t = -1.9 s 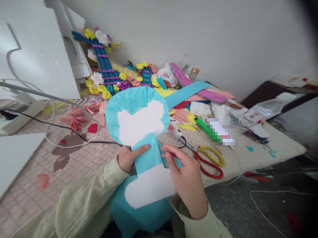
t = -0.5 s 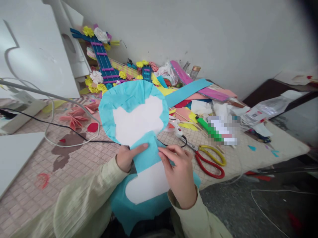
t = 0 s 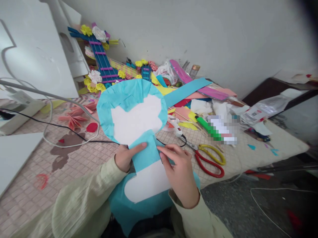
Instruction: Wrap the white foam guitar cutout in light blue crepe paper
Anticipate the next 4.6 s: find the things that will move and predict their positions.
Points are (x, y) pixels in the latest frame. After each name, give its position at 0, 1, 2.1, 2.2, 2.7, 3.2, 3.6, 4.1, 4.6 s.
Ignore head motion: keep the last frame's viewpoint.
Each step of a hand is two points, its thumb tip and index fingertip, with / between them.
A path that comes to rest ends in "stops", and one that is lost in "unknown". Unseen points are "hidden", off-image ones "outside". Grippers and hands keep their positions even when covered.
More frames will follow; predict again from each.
white foam guitar cutout with light blue crepe paper: (145, 153) (148, 157) (146, 155) (147, 156) (149, 157) (135, 148) (126, 143) (132, 133) (134, 130)
white hot glue gun: (176, 128) (176, 128) (176, 128) (176, 128) (176, 128) (176, 128) (167, 120) (201, 107) (157, 95)
left hand: (148, 143)/(141, 133) (152, 148)/(146, 134) (151, 146)/(144, 133) (151, 147)/(145, 134) (153, 154)/(152, 146) unknown
right hand: (164, 153)/(155, 149) (165, 150)/(161, 150) (163, 155)/(162, 156) (161, 156)/(162, 157) (163, 156)/(164, 155) (153, 139)/(152, 139) (172, 125)/(175, 130) (195, 105)/(191, 113) (157, 108)/(151, 110)

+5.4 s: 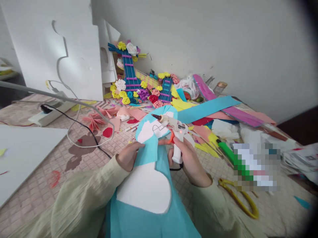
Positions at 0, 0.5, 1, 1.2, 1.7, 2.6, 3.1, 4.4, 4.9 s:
white foam guitar cutout with light blue crepe paper: (148, 151) (147, 151) (149, 156) (148, 154) (142, 147) (146, 152) stops
white hot glue gun: (174, 126) (168, 130) (167, 131) (171, 129) (207, 126) (194, 154) (192, 151) stops
left hand: (147, 146)/(150, 143) (148, 145)/(133, 134) unknown
right hand: (174, 136)/(165, 134) (169, 139)/(161, 135) (168, 142)/(158, 136) (173, 141)/(168, 135) (202, 142)/(197, 137) (184, 157)/(180, 156) (182, 154)/(178, 153) (182, 153)/(186, 158) (181, 154)/(176, 152)

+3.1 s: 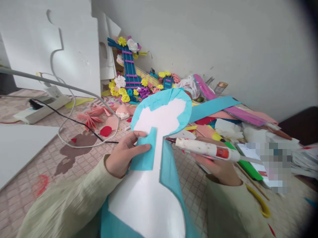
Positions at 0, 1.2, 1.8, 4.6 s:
white hot glue gun: (206, 149) (205, 150) (205, 152) (203, 169)
right hand: (191, 153)/(187, 152) (191, 153)/(195, 157) (190, 154)/(184, 151) (194, 170)/(207, 177)

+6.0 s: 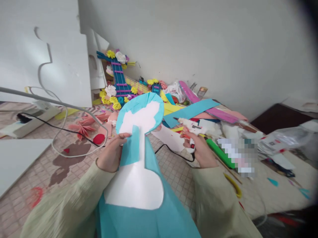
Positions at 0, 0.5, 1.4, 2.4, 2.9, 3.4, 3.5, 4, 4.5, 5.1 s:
white foam guitar cutout with light blue crepe paper: (136, 147) (137, 147) (139, 152) (137, 152) stops
white hot glue gun: (193, 129) (175, 144) stops
thin wooden stick: (229, 171) (229, 171) hidden hidden hidden hidden hidden (160, 164) (163, 163) (169, 164)
left hand: (129, 140)/(130, 135) (135, 145)/(131, 136) (144, 151)/(134, 141) (142, 148)/(128, 142) unknown
right hand: (185, 131)/(184, 133) (179, 131)/(181, 137) (149, 143)/(153, 149) (194, 142)/(199, 150) (208, 150)/(209, 148) (216, 151)/(216, 153) (223, 149)/(223, 149) (166, 165)/(163, 165) (168, 164)/(166, 164) (174, 167)/(173, 167)

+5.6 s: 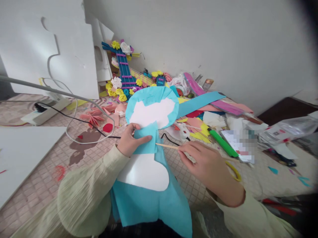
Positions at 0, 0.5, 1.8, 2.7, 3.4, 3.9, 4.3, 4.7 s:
thin wooden stick: (181, 149) (192, 152) (196, 154) (193, 144) (193, 144) (193, 143) (193, 140) (190, 143)
left hand: (151, 137)/(139, 130) (151, 137)/(139, 130) (151, 136)/(139, 129) (153, 139)/(141, 132) (154, 140)/(142, 133) stops
right hand: (182, 152)/(180, 155) (184, 153)/(179, 154) (185, 159)/(182, 161) (185, 144)/(182, 145) (187, 143)/(184, 143) stops

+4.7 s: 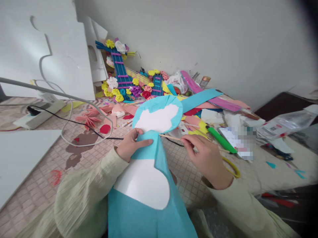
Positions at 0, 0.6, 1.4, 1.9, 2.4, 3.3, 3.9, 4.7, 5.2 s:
thin wooden stick: (188, 141) (185, 142) (182, 144) (180, 144) (179, 141) (176, 142) stops
right hand: (185, 141)/(181, 141) (183, 141)/(179, 141) (180, 144)/(176, 143) (179, 144)/(174, 143) (178, 144)/(174, 141) (175, 145)/(171, 142) (175, 145)/(171, 145) stops

